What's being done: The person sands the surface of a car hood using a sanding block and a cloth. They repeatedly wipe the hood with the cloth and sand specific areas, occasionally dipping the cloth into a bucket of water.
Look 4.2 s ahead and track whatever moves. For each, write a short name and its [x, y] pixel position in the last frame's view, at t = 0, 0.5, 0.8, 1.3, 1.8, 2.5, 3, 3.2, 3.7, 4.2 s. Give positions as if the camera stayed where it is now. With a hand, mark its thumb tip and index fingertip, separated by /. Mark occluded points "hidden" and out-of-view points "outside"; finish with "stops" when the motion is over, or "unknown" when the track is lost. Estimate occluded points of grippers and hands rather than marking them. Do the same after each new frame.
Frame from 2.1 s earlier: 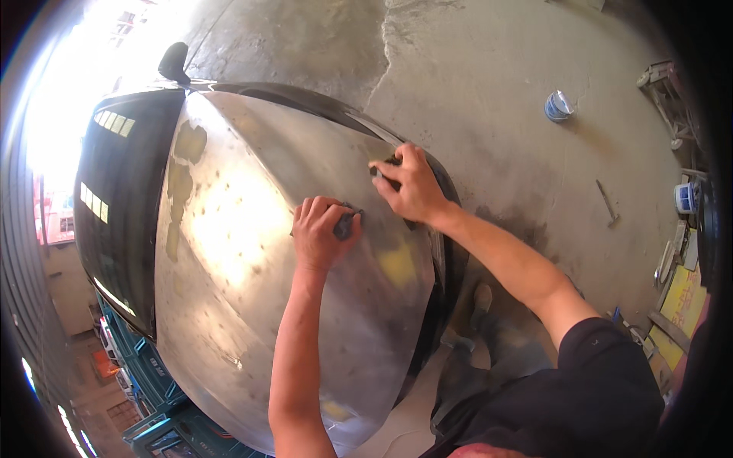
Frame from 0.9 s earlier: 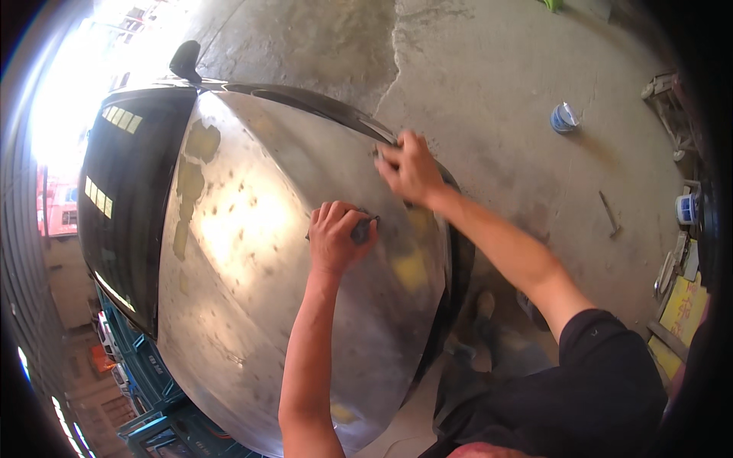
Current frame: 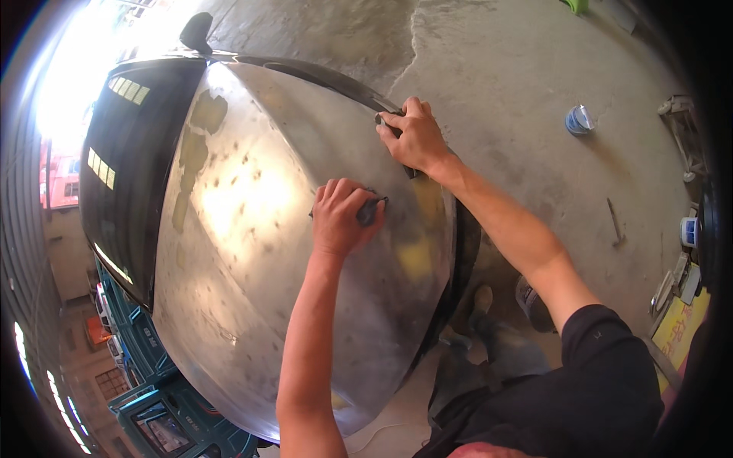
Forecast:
dark gray cloth: [366, 210] [358, 217] [357, 218] [373, 207] [357, 216] [355, 216] [357, 215] [352, 217] [354, 218] [348, 199]
black sanding block: [394, 128] [374, 147] [374, 153] [391, 124] [396, 177] [403, 192] [399, 165] [394, 156] [389, 150] [453, 214]
left hand: [375, 205]/[370, 201] [372, 207]/[366, 203] [369, 208]/[361, 205] [380, 203]/[373, 198] [372, 207]/[364, 203] [370, 208]/[364, 205] [368, 205]/[364, 201] [368, 208]/[363, 203] [367, 209]/[363, 204] [361, 191]/[356, 188]
right hand: [382, 138]/[380, 123] [365, 143]/[361, 131] [362, 150]/[359, 138] [383, 142]/[378, 127] [389, 181]/[382, 165] [391, 190]/[386, 172] [390, 166]/[387, 149] [389, 161]/[388, 145] [378, 150]/[377, 134] [444, 217]/[447, 198]

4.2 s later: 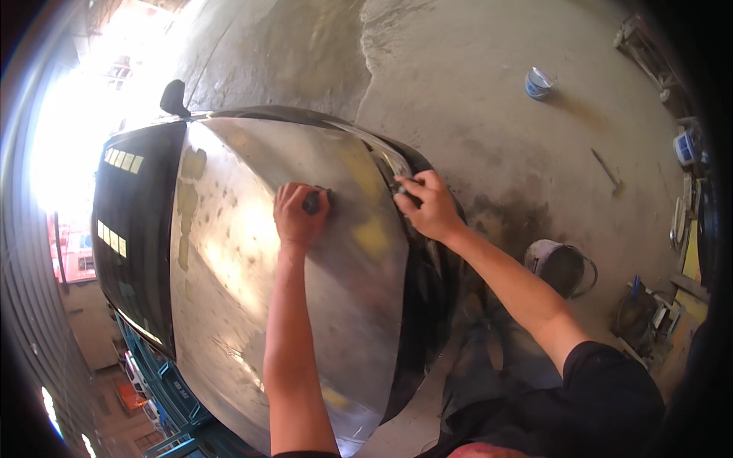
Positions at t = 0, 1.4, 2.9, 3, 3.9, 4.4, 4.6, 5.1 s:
dark gray cloth: [312, 202] hidden [549, 277] [549, 276] [558, 284] [476, 266] [351, 237] [350, 154]
black sanding block: [409, 192] hidden hidden hidden hidden [553, 287] [541, 286] [521, 269]
left hand: [321, 192]/[316, 191] [526, 262]/[513, 269] [549, 283]/[536, 276] [549, 281]/[534, 274] [554, 271]/[554, 273] [478, 291]/[470, 267] [376, 254]/[353, 241] [360, 174]/[350, 152]
right hand: [400, 196]/[399, 180] [547, 255]/[546, 257] [548, 264]/[549, 261] [548, 262]/[549, 260] [559, 266]/[555, 271] [553, 267]/[547, 275] [541, 265]/[534, 274] [525, 241]/[510, 249]

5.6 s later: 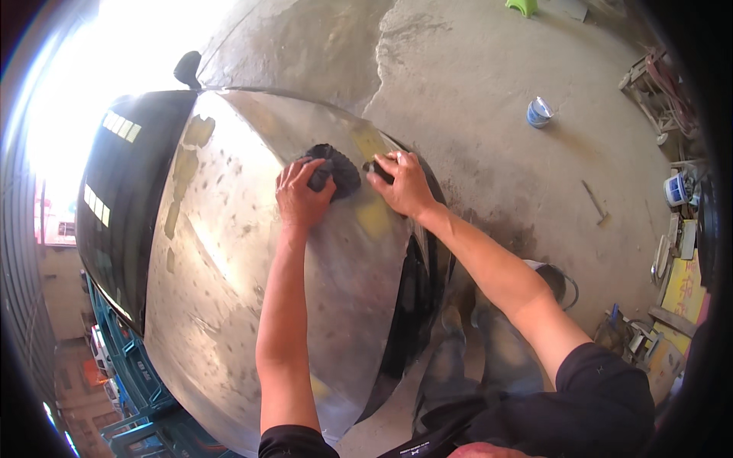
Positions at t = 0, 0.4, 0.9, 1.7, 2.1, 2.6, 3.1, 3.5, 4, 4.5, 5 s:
dark gray cloth: [330, 172] [319, 159] [309, 170] [313, 167] [316, 164] [317, 163] [322, 159] [317, 162] [318, 163] [311, 170] [316, 166]
black sanding block: [381, 172] [355, 138] [369, 182] [368, 170] [362, 154] [353, 137] [355, 125] [354, 133] [358, 138] [356, 152] [351, 133]
left hand: [328, 178]/[322, 160] [319, 169]/[313, 152] [312, 182]/[306, 162] [316, 179]/[309, 161] [318, 177]/[311, 159] [319, 175]/[312, 157] [319, 173]/[312, 156] [317, 174]/[311, 157] stops
right hand: [373, 178]/[380, 156] [353, 160]/[353, 138] [355, 181]/[356, 159] [352, 172]/[354, 151] [347, 152]/[350, 132] [343, 148]/[346, 131] [345, 146]/[346, 125] [346, 146]/[347, 126] [348, 149]/[351, 132] [346, 154]/[347, 135] [343, 147]/[346, 129]

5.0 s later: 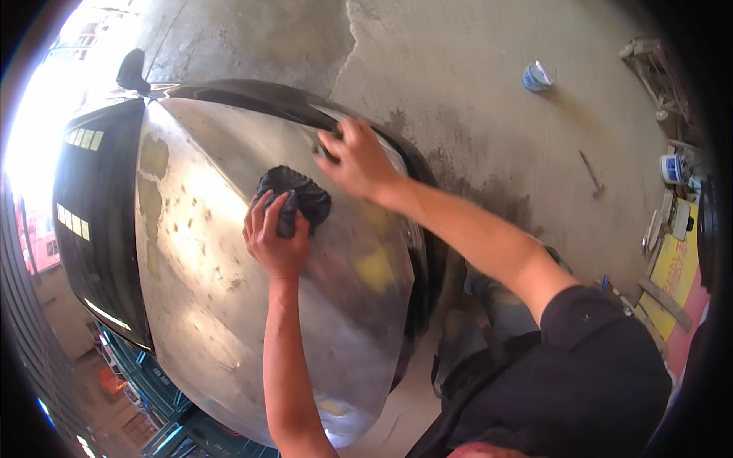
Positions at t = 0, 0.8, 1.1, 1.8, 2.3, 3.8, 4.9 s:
black sanding block: [331, 148] [344, 157] [341, 138] [344, 150] [343, 148] [347, 159] [363, 202]
right hand: [323, 168]/[325, 142] [336, 174]/[337, 147] [333, 154]/[336, 129] [338, 164]/[337, 137] [338, 165]/[336, 138] [341, 180]/[340, 154] [349, 212]/[354, 187]

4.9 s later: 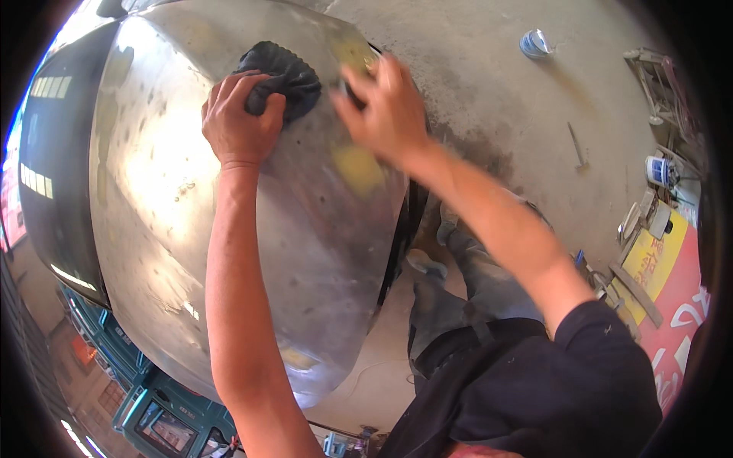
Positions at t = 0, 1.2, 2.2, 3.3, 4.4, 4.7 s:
black sanding block: [356, 92] [354, 32] [346, 117] [345, 118] [335, 97] [325, 39]
left hand: [271, 94]/[266, 80] [274, 94]/[272, 77] [267, 107]/[266, 86] [267, 111]/[264, 88] [266, 111]/[263, 94] [272, 103]/[270, 85]
right hand: [338, 101]/[347, 75] [328, 47]/[339, 26] [330, 118]/[325, 88] [324, 98]/[323, 70] [313, 84]/[313, 57] [312, 51]/[315, 28]

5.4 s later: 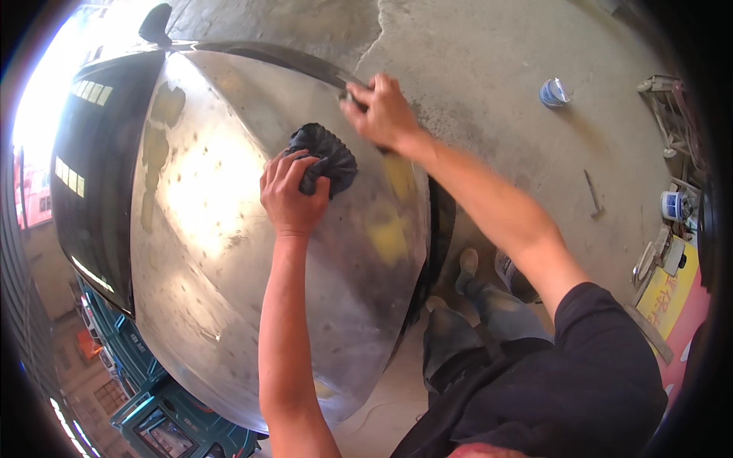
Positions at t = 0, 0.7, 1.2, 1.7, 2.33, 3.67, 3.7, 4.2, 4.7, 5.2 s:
black sanding block: [360, 103] [366, 97] [363, 162] [363, 137] [367, 182] [391, 113] [391, 122] [405, 199] [396, 158] [392, 119]
left hand: [315, 177]/[313, 162] [319, 174]/[316, 160] [310, 182]/[306, 167] [311, 180]/[311, 163] [310, 183]/[307, 167] [331, 163]/[325, 158] [330, 165]/[324, 159] [325, 171]/[319, 164] [315, 176]/[314, 164] [309, 178]/[311, 164]
right hand: [346, 124]/[348, 101] [348, 111]/[350, 89] [349, 156]/[348, 131] [350, 148]/[351, 124] [356, 178]/[351, 154] [379, 123]/[382, 104] [381, 139]/[383, 118] [389, 188]/[386, 162] [380, 174]/[381, 147] [377, 135]/[380, 114]

